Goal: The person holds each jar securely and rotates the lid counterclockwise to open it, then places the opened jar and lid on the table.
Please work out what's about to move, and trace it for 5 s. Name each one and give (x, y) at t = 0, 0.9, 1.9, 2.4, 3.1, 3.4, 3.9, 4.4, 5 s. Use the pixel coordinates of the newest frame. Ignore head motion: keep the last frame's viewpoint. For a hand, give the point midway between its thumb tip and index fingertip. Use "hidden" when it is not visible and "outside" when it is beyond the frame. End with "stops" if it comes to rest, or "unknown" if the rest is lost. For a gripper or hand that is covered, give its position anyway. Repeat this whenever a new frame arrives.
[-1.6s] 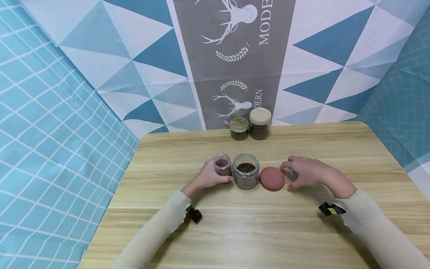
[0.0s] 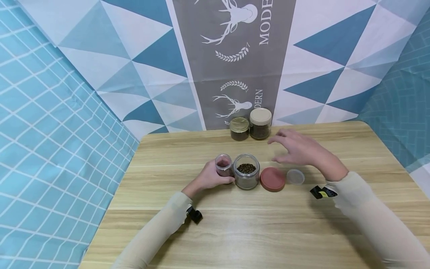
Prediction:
right hand: (268, 152) (260, 133) (251, 118) (248, 116) (246, 120) (247, 121) stops

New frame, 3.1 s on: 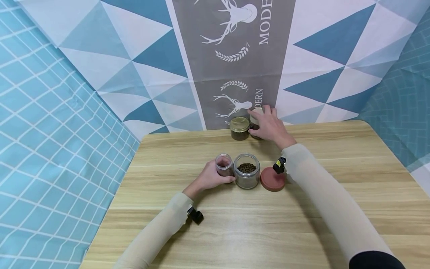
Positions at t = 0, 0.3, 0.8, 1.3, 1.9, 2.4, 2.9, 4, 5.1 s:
wide glass jar with dark contents: (256, 130) (255, 129) (257, 132) (258, 134) (259, 134) (259, 134) (259, 132) (263, 114) (260, 121)
beige screw lid: (256, 117) (256, 117) (257, 118) (257, 119) (258, 120) (258, 120) (259, 118) (267, 100) (270, 113)
left hand: (230, 174) (230, 173) (230, 173) (230, 173) (230, 172) (227, 170) (221, 170) (218, 169) (215, 169)
right hand: (246, 119) (247, 121) (248, 120) (249, 121) (249, 122) (251, 121) (252, 118) (257, 99) (259, 112)

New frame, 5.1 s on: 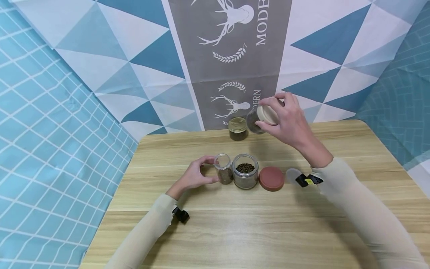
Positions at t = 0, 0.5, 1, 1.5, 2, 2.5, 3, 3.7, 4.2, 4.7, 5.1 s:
wide glass jar with dark contents: (257, 122) (249, 131) (248, 135) (247, 137) (246, 137) (244, 139) (242, 140) (239, 143) stops
beige screw lid: (267, 114) (263, 127) (264, 130) (264, 131) (263, 132) (261, 134) (259, 135) (252, 139) stops
left hand: (214, 170) (214, 171) (211, 165) (210, 151) (219, 143) (228, 138) (236, 139) (244, 140) (244, 143) stops
right hand: (257, 112) (250, 126) (250, 131) (250, 133) (249, 134) (248, 136) (245, 137) (237, 141) (237, 141) (243, 130) (238, 136)

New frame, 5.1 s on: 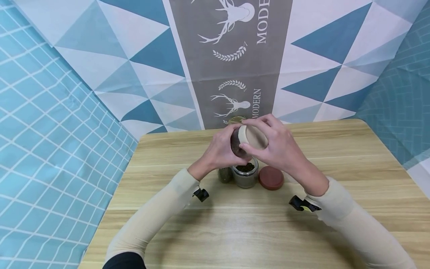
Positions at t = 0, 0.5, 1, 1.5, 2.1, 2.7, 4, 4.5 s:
right hand: (239, 135) (239, 136) (241, 144) (246, 138) (243, 133) (239, 138) (245, 146) (246, 133)

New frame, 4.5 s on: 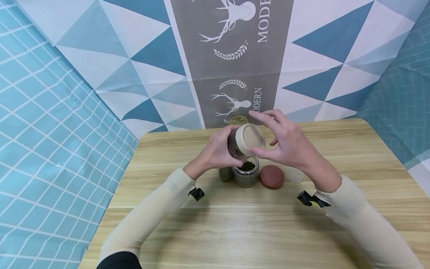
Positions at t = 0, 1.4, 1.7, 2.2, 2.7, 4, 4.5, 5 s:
right hand: (247, 132) (240, 143) (242, 148) (244, 139) (249, 132) (240, 143) (242, 148) (245, 143)

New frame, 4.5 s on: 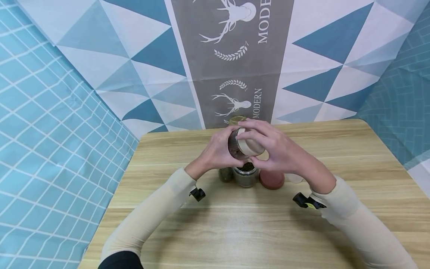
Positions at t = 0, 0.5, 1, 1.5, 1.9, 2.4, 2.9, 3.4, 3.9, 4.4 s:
beige screw lid: (251, 142) (250, 140) (250, 139) (251, 140) (251, 140) (250, 143) (250, 143) (257, 140) (274, 141) (291, 145)
right hand: (242, 148) (245, 143) (246, 130) (238, 136) (238, 139) (242, 148) (242, 149) (250, 147) (266, 146) (282, 150)

